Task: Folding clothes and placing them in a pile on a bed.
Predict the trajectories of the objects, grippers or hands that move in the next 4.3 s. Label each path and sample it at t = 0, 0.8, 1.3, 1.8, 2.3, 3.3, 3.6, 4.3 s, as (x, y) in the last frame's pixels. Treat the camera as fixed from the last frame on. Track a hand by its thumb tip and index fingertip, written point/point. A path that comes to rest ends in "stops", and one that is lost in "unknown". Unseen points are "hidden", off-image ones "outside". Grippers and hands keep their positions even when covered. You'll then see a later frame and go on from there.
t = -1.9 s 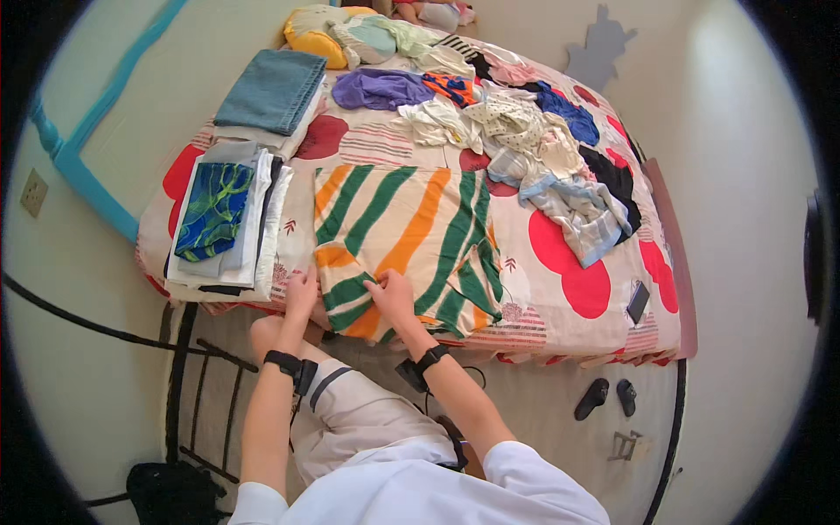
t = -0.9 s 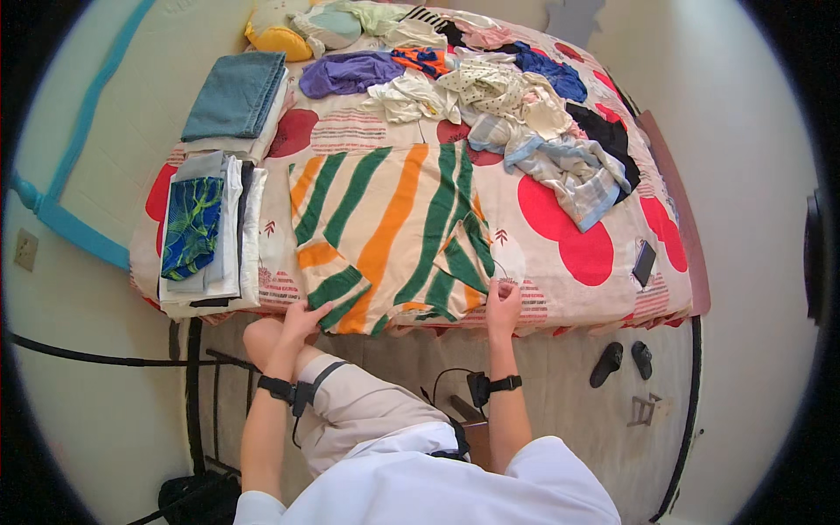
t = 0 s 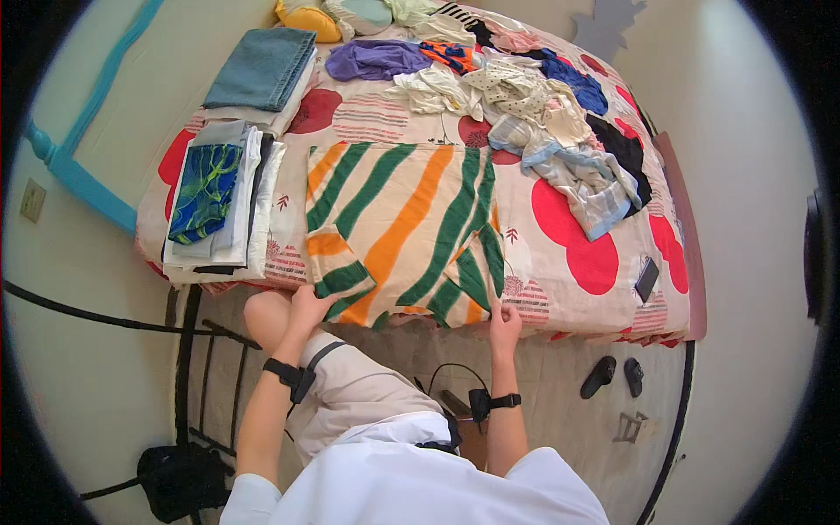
green and orange striped shirt: (404, 231) (405, 230) (404, 229) (406, 230) (405, 230) (408, 196) stops
left hand: (337, 298)/(324, 294) (317, 296)/(327, 287) (328, 297)/(329, 291) (331, 292)/(333, 285) (328, 292)/(332, 286) (324, 211)/(332, 204) (337, 184)/(341, 195) (341, 166)/(340, 170)
right hand: (497, 302)/(497, 310) (503, 313)/(493, 293) (486, 320)/(480, 306) (486, 314)/(480, 304) (488, 314)/(483, 303) (497, 203)/(497, 198) (483, 179)/(490, 181) (482, 167)/(490, 170)

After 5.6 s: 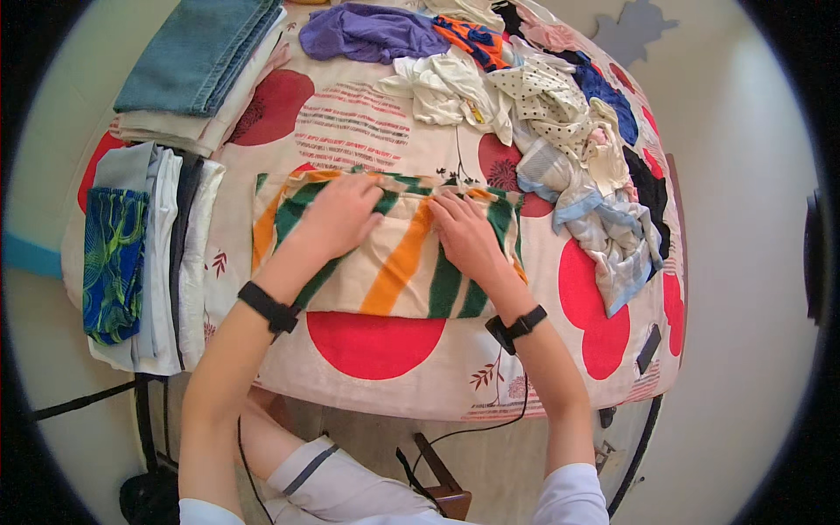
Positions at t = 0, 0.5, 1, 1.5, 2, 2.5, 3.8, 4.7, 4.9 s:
left hand: (375, 215)/(374, 191) (384, 214)/(378, 171) (301, 271)/(282, 208) (282, 276)/(266, 250) (261, 260)/(271, 279) (266, 288)/(269, 288) (260, 288)/(258, 287) (263, 299)/(254, 298) (265, 302)/(254, 302)
right hand: (444, 225)/(438, 205) (433, 214)/(434, 179) (492, 276)/(512, 243) (495, 276)/(519, 250) (497, 267)/(517, 245) (500, 268)/(518, 246) stops

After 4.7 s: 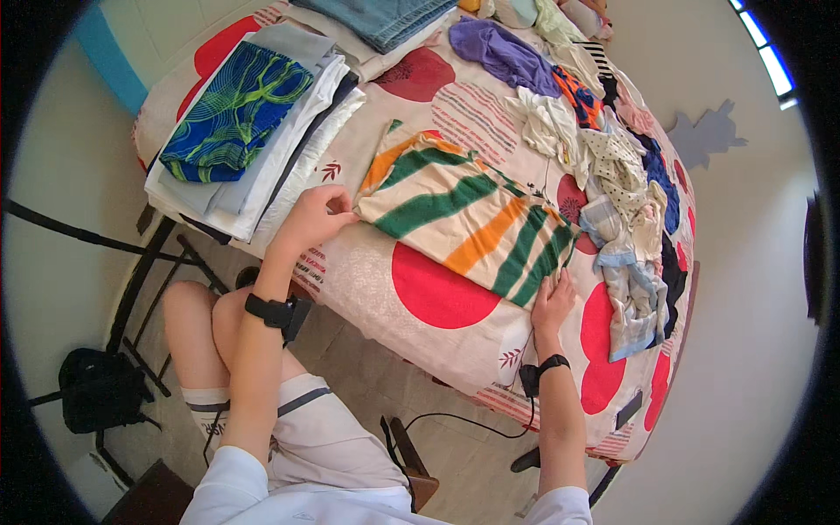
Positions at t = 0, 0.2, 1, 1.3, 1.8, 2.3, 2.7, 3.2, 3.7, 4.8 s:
green and orange striped shirt: (469, 218) (465, 216) (467, 216) (466, 218) (471, 222) (471, 220) (476, 228) (479, 232) (503, 236) (526, 244)
left hand: (354, 218)/(344, 214) (350, 223)/(339, 219) (360, 216)/(348, 213) (368, 220)/(346, 223) (358, 206)/(341, 214) (361, 205)/(341, 209) (356, 201)/(331, 211) (345, 194)/(325, 199) (500, 306)/(512, 290) (552, 275)/(540, 275)
right hand: (545, 281)/(564, 270) (545, 280)/(563, 269) (545, 280)/(562, 269) (544, 281)/(560, 269) (542, 280)/(561, 268) (569, 284)/(561, 284) (562, 256)/(557, 257) (554, 253)/(551, 254) (551, 251)/(549, 254) (560, 248)/(551, 262)

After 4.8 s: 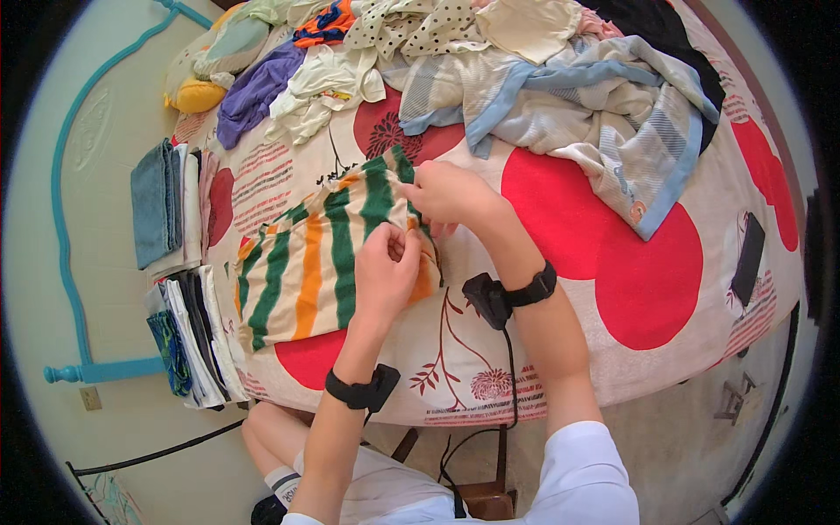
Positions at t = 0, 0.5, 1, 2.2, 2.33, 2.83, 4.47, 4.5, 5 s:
left hand: (414, 235)/(401, 250) (413, 246)/(400, 250) (417, 297)/(369, 256) (426, 287)/(427, 278) (428, 287)/(428, 279) (426, 286)/(428, 276) (338, 210)/(329, 203) (329, 202)/(317, 193) (333, 202)/(328, 186)
right hand: (398, 195)/(422, 210) (372, 211)/(399, 219) (399, 215)/(405, 207) (407, 237)/(423, 219) (399, 219)/(417, 202) (396, 195)/(407, 197) (385, 168)/(395, 165) (382, 168)/(392, 165) (379, 172)/(387, 168)

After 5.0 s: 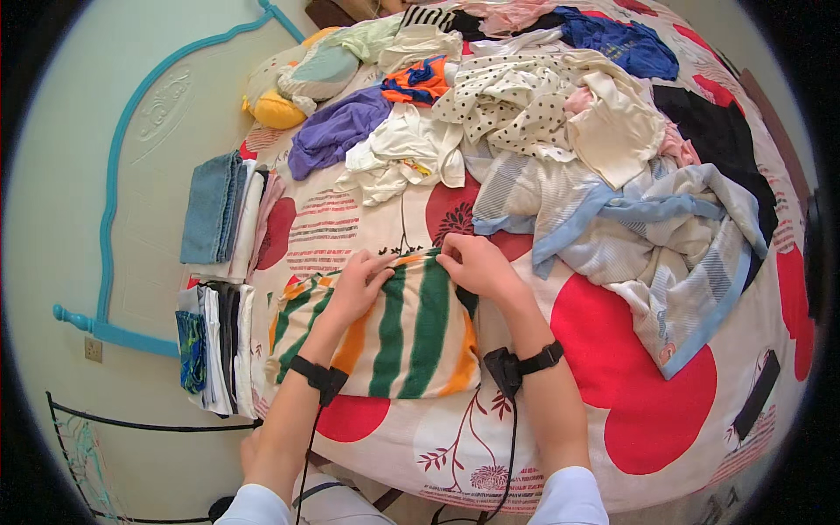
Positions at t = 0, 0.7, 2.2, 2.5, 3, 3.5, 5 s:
left hand: (389, 273)/(388, 256) (387, 251)/(388, 253) (307, 295)/(300, 287) (302, 293)/(299, 289) (304, 299)/(298, 297) (290, 293)/(285, 289) (311, 281)/(314, 283)
right hand: (440, 259)/(448, 256) (443, 260)/(444, 258) (451, 258)/(451, 251) (451, 258)/(452, 252) (452, 260)/(454, 254) (451, 258)/(452, 251) (452, 258)/(448, 235)

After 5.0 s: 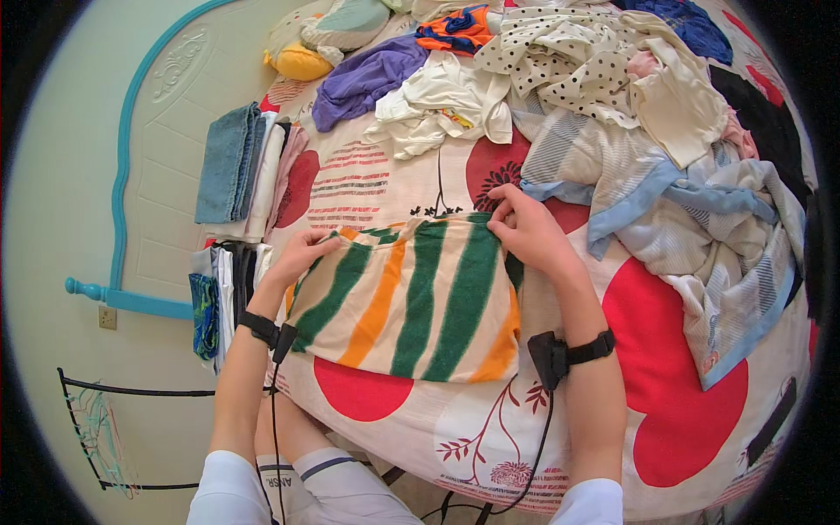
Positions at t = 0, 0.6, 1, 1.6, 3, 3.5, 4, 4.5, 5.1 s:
left hand: (337, 242)/(341, 245) (304, 236)/(309, 251) (309, 264)/(312, 259) (308, 255)/(307, 258) (297, 305)/(310, 312) (295, 308)/(299, 309) (297, 336)/(295, 331) (285, 332)/(291, 330) (282, 310)/(293, 315)

